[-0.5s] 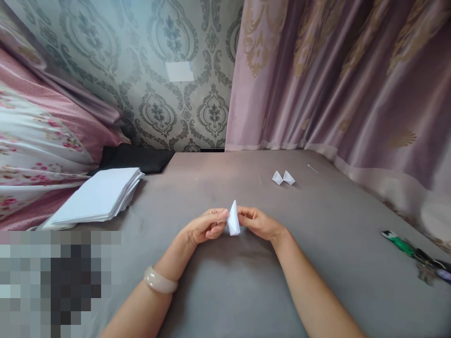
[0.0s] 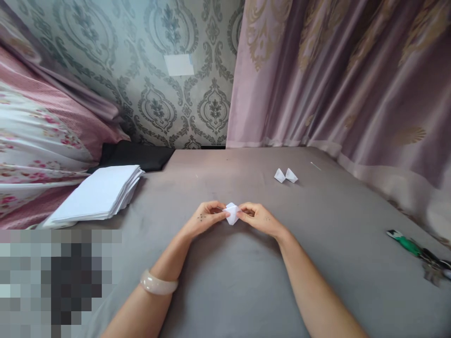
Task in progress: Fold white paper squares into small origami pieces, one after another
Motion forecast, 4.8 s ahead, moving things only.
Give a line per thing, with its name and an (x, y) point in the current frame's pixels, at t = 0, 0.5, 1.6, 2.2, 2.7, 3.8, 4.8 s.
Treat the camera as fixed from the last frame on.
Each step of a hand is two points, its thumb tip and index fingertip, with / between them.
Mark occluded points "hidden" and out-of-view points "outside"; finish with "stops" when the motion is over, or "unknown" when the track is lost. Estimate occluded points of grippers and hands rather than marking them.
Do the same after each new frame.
white folded paper origami piece: (232, 213) (232, 200) (235, 211) (233, 203) (239, 213) (235, 216) (234, 216)
left hand: (229, 214)/(228, 213) (228, 207)/(223, 200) (233, 212)/(233, 208) (231, 207)/(231, 205) (236, 219)/(235, 219) (227, 222)/(236, 219) (227, 213)/(228, 216)
right hand: (237, 213)/(235, 215) (236, 206)/(240, 198) (239, 203)/(234, 208) (238, 201)/(234, 203) (239, 204)/(237, 211) (241, 214)/(238, 211) (243, 215)/(240, 221)

